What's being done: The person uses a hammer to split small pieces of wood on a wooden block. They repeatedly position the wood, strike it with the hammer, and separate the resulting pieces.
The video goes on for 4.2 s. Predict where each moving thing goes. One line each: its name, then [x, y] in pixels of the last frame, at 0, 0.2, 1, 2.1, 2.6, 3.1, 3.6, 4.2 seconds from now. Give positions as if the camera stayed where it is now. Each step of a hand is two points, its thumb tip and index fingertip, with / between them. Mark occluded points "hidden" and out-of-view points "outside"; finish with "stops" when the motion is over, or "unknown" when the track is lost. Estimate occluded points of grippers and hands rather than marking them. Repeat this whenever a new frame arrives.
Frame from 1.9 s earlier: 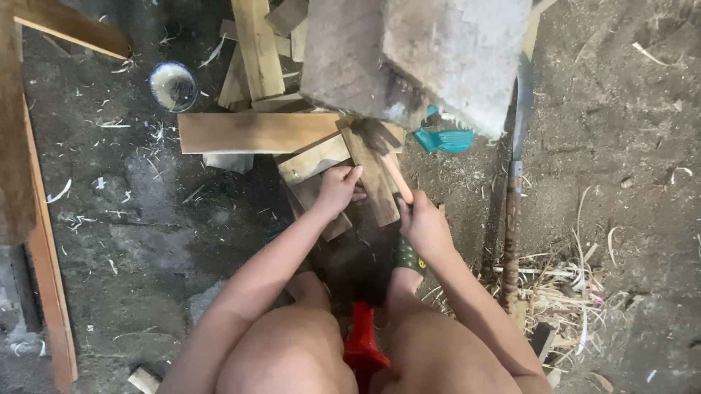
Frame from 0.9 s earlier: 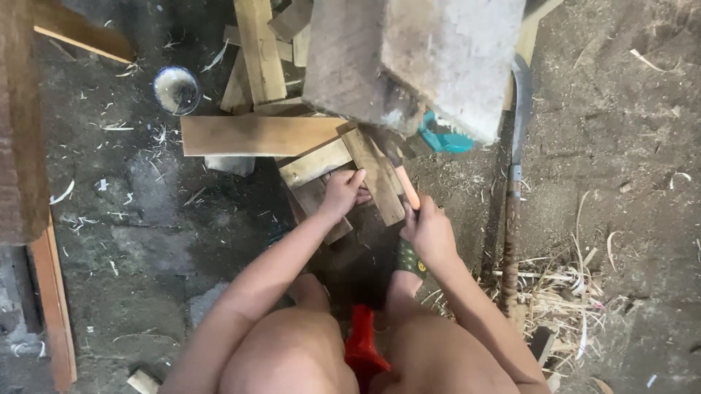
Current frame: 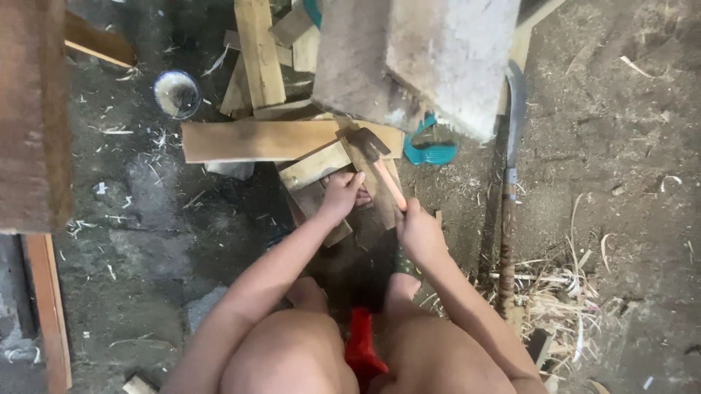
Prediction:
claw hammer with wooden handle: [383, 172] [388, 174] [386, 168] [380, 172] [382, 173] [388, 177] [446, 177] [451, 176]
left hand: [361, 173]/[365, 183] [363, 173]/[366, 182] [364, 174]/[367, 181] [366, 176]/[367, 181] [368, 179]/[365, 179] [367, 183]/[368, 185] [340, 181]/[323, 141] [308, 177]/[281, 166]
right hand: [396, 211]/[407, 214] [397, 214]/[408, 213] [398, 211]/[407, 210] [395, 214]/[405, 213] [394, 214]/[404, 213] [400, 222]/[410, 218] [438, 220]/[443, 222] [442, 217]/[445, 223]

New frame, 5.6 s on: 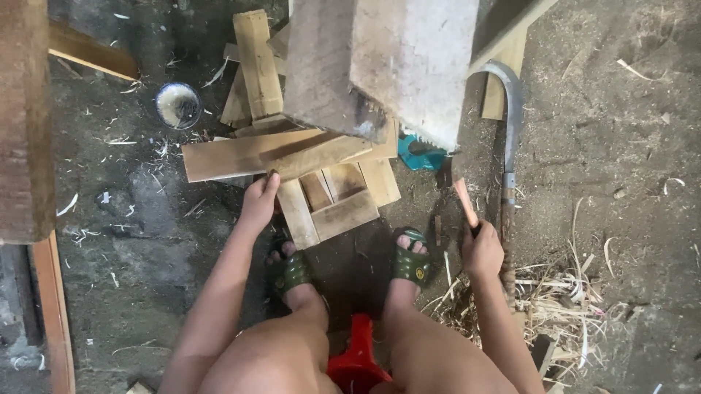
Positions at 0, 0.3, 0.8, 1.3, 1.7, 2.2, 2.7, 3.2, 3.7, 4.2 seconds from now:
claw hammer with wooden handle: [461, 190] [463, 190] [465, 195] [453, 196] [365, 158] [347, 138] [386, 173] [395, 195] [405, 189] [386, 181]
U-shaped frame of joined wood pieces: [315, 190] [315, 191] [317, 190] [330, 170] [327, 169] [333, 169] [349, 200] [351, 209] [341, 196] [336, 189]
left hand: [275, 177]/[280, 185] [274, 178]/[278, 185] [274, 169]/[280, 178] [302, 164]/[281, 148] [319, 179]/[296, 152] [325, 180]/[304, 154] [336, 212]/[328, 186] [338, 220]/[330, 191] [324, 200]/[314, 176] [322, 189]/[308, 166]
right hand: [466, 228]/[478, 226] [466, 228]/[480, 226] [467, 233]/[479, 231] [454, 232]/[460, 228] [382, 198]/[394, 195] [361, 179]/[377, 178] [398, 219]/[410, 221] [408, 240]/[414, 234] [413, 233]/[419, 230] [398, 222]/[406, 213]

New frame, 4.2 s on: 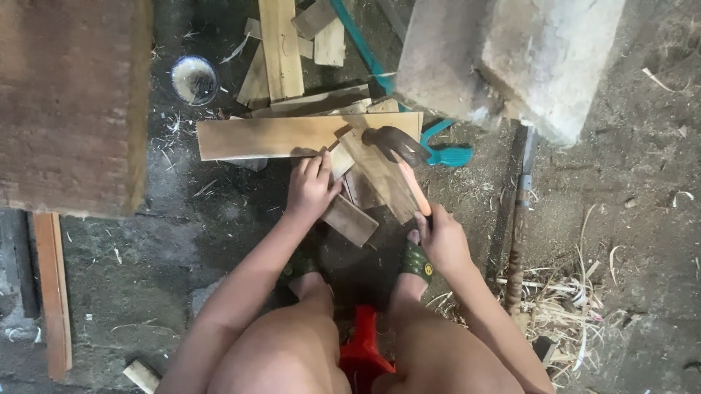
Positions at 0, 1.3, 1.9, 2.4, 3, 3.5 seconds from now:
claw hammer with wooden handle: [407, 174] [396, 167] [383, 168] [443, 160] [469, 173] [473, 180]
U-shaped frame of joined wood pieces: [355, 178] [351, 176] [350, 173] [352, 175] [331, 175] [299, 187]
left hand: [340, 178]/[329, 153] [341, 178]/[327, 154] [343, 177]/[326, 153] [345, 178]/[330, 155] [317, 177]/[301, 153] [315, 172]/[321, 177]
right hand: [418, 216]/[425, 208] [404, 208]/[414, 202] [398, 214]/[408, 207] [435, 208]/[441, 208] [457, 214]/[461, 220] [467, 215]/[474, 215]

